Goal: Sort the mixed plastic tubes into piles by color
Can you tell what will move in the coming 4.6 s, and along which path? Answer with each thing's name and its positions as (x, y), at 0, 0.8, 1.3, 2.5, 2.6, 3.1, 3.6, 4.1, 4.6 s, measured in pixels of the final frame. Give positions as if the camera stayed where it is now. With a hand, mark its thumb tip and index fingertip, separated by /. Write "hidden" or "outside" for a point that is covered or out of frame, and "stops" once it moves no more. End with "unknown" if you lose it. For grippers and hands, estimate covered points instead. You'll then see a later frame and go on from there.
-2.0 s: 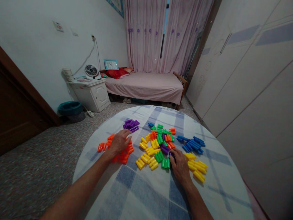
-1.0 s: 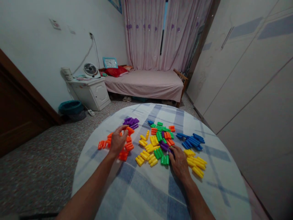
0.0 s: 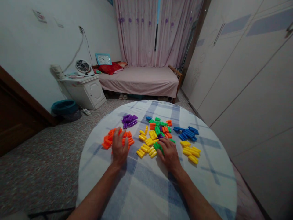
yellow tube block: (152, 152) (153, 150) (156, 162) hidden hidden hidden hidden hidden hidden
yellow tube block: (145, 148) (145, 148) (145, 148) (145, 148) (145, 148) (146, 150) (182, 143) stops
yellow tube block: (141, 153) (141, 153) (141, 153) (141, 153) (141, 153) (141, 153) (141, 153) (141, 153) (157, 152)
left hand: (127, 138)/(126, 131) (142, 141)/(145, 137) (143, 141)/(145, 138) (139, 139)/(142, 136) (139, 139)/(142, 137) (139, 139)/(143, 137) (139, 139)/(142, 137) (139, 138)/(141, 136) (138, 138)/(140, 135)
right hand: (159, 149)/(157, 142) (155, 151)/(153, 151) (155, 166)/(154, 157) (154, 154)/(151, 148) (146, 158)/(143, 150) (144, 157)/(143, 154) (183, 142)/(181, 139) (180, 144)/(179, 140) (140, 164)/(137, 154)

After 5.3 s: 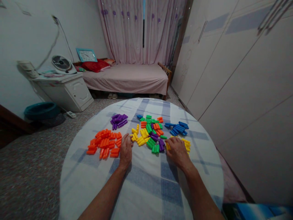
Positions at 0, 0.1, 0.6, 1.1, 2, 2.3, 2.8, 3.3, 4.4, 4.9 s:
yellow tube block: (141, 141) (141, 141) (140, 143) (152, 145) (174, 150) (175, 152) stops
left hand: (129, 138)/(131, 134) (129, 138)/(131, 134) (129, 138)/(132, 135) (130, 139)/(134, 136) (129, 138)/(133, 136) (130, 138)/(133, 136) (130, 138)/(134, 136) stops
right hand: (169, 148)/(165, 143) (168, 149)/(164, 144) (142, 146)/(139, 142) (138, 147)/(136, 141) (174, 153)/(171, 145) (177, 138)/(179, 129) (173, 134)/(180, 123) unknown

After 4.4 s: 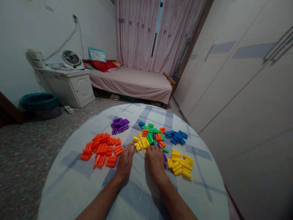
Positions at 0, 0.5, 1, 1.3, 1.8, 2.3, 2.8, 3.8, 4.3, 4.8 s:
yellow tube block: (146, 153) (146, 154) (184, 158) (184, 157) (184, 161) (184, 161) hidden hidden hidden hidden
yellow tube block: (138, 146) (138, 146) (138, 146) (138, 146) (139, 149) (138, 151) (164, 147) (185, 150) stops
left hand: (133, 148)/(137, 146) (132, 148)/(136, 146) (132, 147)/(137, 147) (132, 147)/(136, 146) (134, 148)/(137, 145) (134, 148)/(138, 147) (134, 148)/(137, 149) (138, 153)/(140, 151) (153, 170)/(158, 157) (154, 171)/(158, 162)
right hand: (149, 154)/(146, 152) (148, 155)/(146, 150) (184, 157)/(183, 153) (182, 157)/(181, 152) (139, 153)/(138, 147) (140, 155)/(137, 151) (167, 150)/(163, 141) (183, 147)/(180, 143) (169, 150)/(165, 147) (166, 150)/(162, 149)

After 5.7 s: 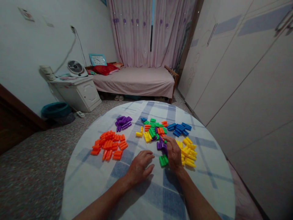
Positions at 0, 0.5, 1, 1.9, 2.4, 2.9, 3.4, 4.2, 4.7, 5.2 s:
green tube block: (147, 165) (137, 174) stops
green tube block: (163, 161) (165, 160) (138, 161) (140, 166) stops
green tube block: (152, 132) (152, 132) (152, 132) (152, 132) (153, 132) (148, 130) (146, 169) (148, 169) stops
left hand: (153, 166)/(156, 158) (164, 166)/(168, 157) (138, 163)/(142, 155) (153, 140)/(154, 132) (154, 136)/(155, 130) (149, 132)/(151, 127) (145, 174)/(152, 164) (156, 139)/(159, 136) (158, 139)/(159, 134) (159, 133)/(158, 134)
right hand: (169, 143)/(163, 139) (186, 141)/(186, 139) stops

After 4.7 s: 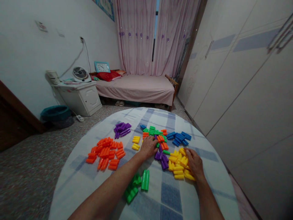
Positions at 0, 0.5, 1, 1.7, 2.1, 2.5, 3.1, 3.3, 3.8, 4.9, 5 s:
short green tube block: (157, 145) (158, 141) (148, 168) (150, 171) stops
green tube block: (152, 138) (152, 138) (152, 138) (152, 138) (153, 138) (154, 138) (154, 138) (151, 144) (139, 171) hidden hidden
left hand: (157, 149)/(158, 142) (158, 142)/(157, 142) (146, 171)/(149, 168) (151, 154)/(154, 151) (156, 141)/(155, 139) (156, 141)/(155, 138) (156, 140)/(156, 137) (155, 147)/(155, 141) (144, 174)/(147, 167) (166, 153)/(167, 152) (160, 154)/(161, 153)

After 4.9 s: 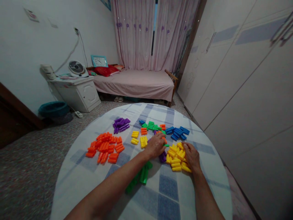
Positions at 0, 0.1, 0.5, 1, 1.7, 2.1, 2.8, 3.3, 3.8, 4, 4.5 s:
single green tube: (166, 145) (159, 146) (140, 158) stops
green tube block: (164, 133) (164, 133) (164, 133) (164, 133) (163, 134) (163, 133) (152, 166) (152, 171) stops
green tube block: (158, 128) (158, 128) (158, 128) (158, 128) (158, 128) (158, 128) (158, 128) (158, 128) (158, 128) (158, 128) (151, 147)
left hand: (164, 147)/(165, 146) (159, 148)/(159, 147) (138, 158)/(140, 157) (134, 150)/(137, 153) stops
right hand: (185, 145)/(181, 144) (185, 145)/(181, 144) (185, 145)/(182, 144) (187, 143)/(184, 140) (165, 136)/(160, 131) (164, 135)/(161, 130) (152, 172)/(150, 163) (161, 140)/(159, 136) (161, 130)/(159, 128) (161, 130)/(160, 128) (155, 150)/(153, 147)

